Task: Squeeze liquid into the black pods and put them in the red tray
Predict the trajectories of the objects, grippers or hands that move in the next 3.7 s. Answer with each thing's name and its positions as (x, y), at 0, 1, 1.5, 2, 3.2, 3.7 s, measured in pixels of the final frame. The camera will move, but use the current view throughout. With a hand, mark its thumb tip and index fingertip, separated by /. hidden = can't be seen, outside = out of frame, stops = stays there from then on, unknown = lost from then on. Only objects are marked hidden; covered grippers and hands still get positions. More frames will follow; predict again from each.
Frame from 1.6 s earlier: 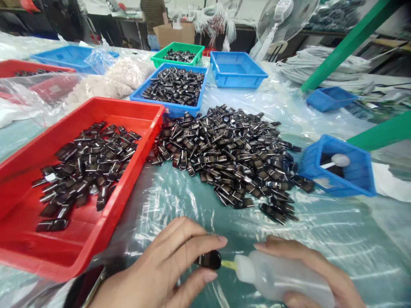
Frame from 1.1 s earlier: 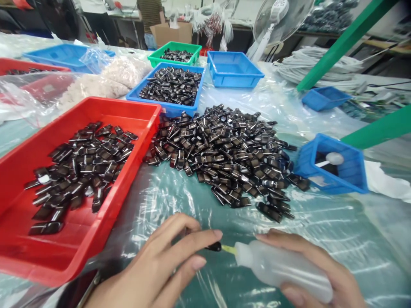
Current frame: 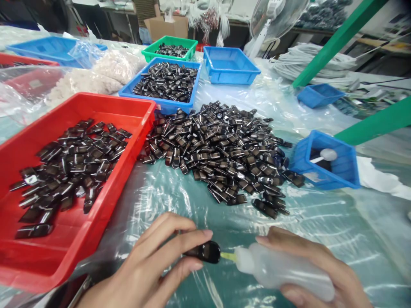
translucent squeeze bottle with yellow nozzle: (284, 272) (260, 224) (260, 224) (260, 224) (260, 224) (256, 223)
glossy black pod: (205, 252) (197, 232) (193, 224) (210, 265) hidden hidden
right hand: (276, 280)/(261, 239) (265, 236)/(273, 201) (307, 224)/(301, 221) (238, 274)/(231, 271) (309, 246)/(331, 220) (245, 228)/(242, 211)

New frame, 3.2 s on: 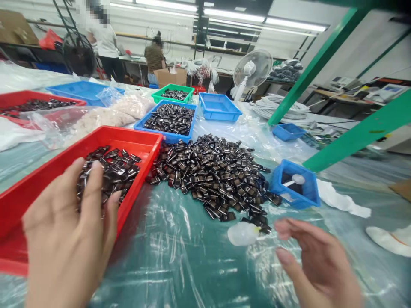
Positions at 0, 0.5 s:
right hand: (274, 244)/(283, 223) (236, 243)/(232, 227)

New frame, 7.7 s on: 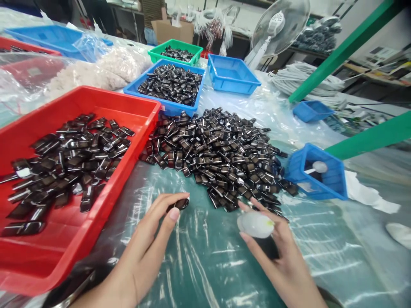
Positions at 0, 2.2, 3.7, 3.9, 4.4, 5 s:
translucent squeeze bottle with yellow nozzle: (256, 224) (270, 231) (261, 225) (264, 233) (282, 266) (271, 271)
glossy black pod: hidden hidden (195, 210) (189, 223) (201, 223) (209, 241)
left hand: (175, 207)/(190, 195) (162, 198)/(159, 161) (194, 211)/(200, 210) (197, 220)/(200, 223) (198, 232)/(216, 221) (206, 248)/(227, 234)
right hand: (245, 229)/(249, 213) (363, 278)/(409, 260) (253, 232)/(257, 214) (256, 240)/(258, 216) (268, 270)/(262, 238) (263, 279)/(252, 243)

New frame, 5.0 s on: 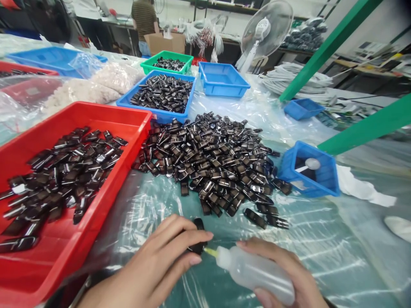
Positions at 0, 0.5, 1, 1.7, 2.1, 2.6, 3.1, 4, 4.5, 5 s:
translucent squeeze bottle with yellow nozzle: (256, 273) (257, 275) (258, 275) (259, 274) (258, 262) (256, 260) (254, 258) (253, 259) (248, 225) (231, 231)
glossy black pod: (197, 246) (193, 252) (194, 256) (193, 257) (199, 242) (198, 245) (200, 249) (199, 249) (169, 202) (175, 216)
left hand: (194, 254)/(214, 238) (197, 262)/(208, 229) (197, 267)/(209, 237) (202, 269)/(205, 242) (177, 244)/(206, 235) (187, 246)/(200, 231) (185, 250)/(199, 236) (184, 251)/(199, 238) (165, 204)/(171, 195) (168, 219)/(177, 209)
right hand: (253, 282)/(242, 246) (257, 286)/(244, 248) (255, 286)/(245, 250) (253, 286)/(245, 250) (256, 277)/(247, 243) (267, 279)/(249, 245) (265, 277)/(245, 244) (261, 275)/(247, 244) (247, 230)/(246, 212) unknown

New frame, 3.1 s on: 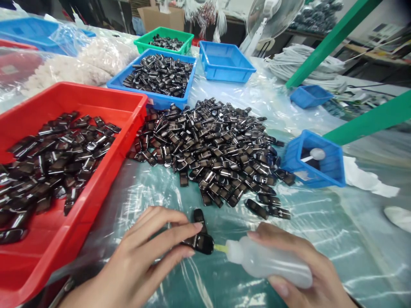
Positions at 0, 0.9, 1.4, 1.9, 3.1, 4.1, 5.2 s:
translucent squeeze bottle with yellow nozzle: (269, 261) (267, 259) (258, 216) (244, 221) stops
glossy black pod: (200, 242) (200, 242) (175, 191) (190, 202) (196, 224) (184, 207) (200, 250)
left hand: (184, 243)/(200, 228) (183, 244)/(199, 230) (162, 196)/(169, 186) (166, 211)/(176, 201) (176, 234)/(185, 220) (154, 221)/(162, 210) (173, 263)/(188, 244)
right hand: (270, 271)/(249, 237) (266, 268)/(250, 236) (249, 221)/(249, 203) unknown

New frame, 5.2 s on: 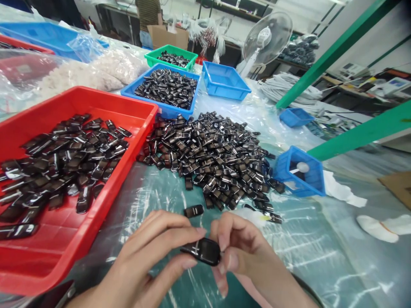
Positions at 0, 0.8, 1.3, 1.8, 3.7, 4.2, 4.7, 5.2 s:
translucent squeeze bottle with yellow nozzle: (249, 217) (249, 217) (244, 219) (261, 231) hidden (257, 257) (260, 257) (262, 257)
glossy black pod: (203, 251) (145, 164) (116, 120) stops
glossy black pod: (193, 210) (193, 210) (202, 214) hidden (198, 251) (199, 255) (198, 249) (204, 244)
right hand: (224, 256)/(224, 247) outside/(265, 261) (240, 226)/(244, 210) (254, 233)/(250, 209) unknown

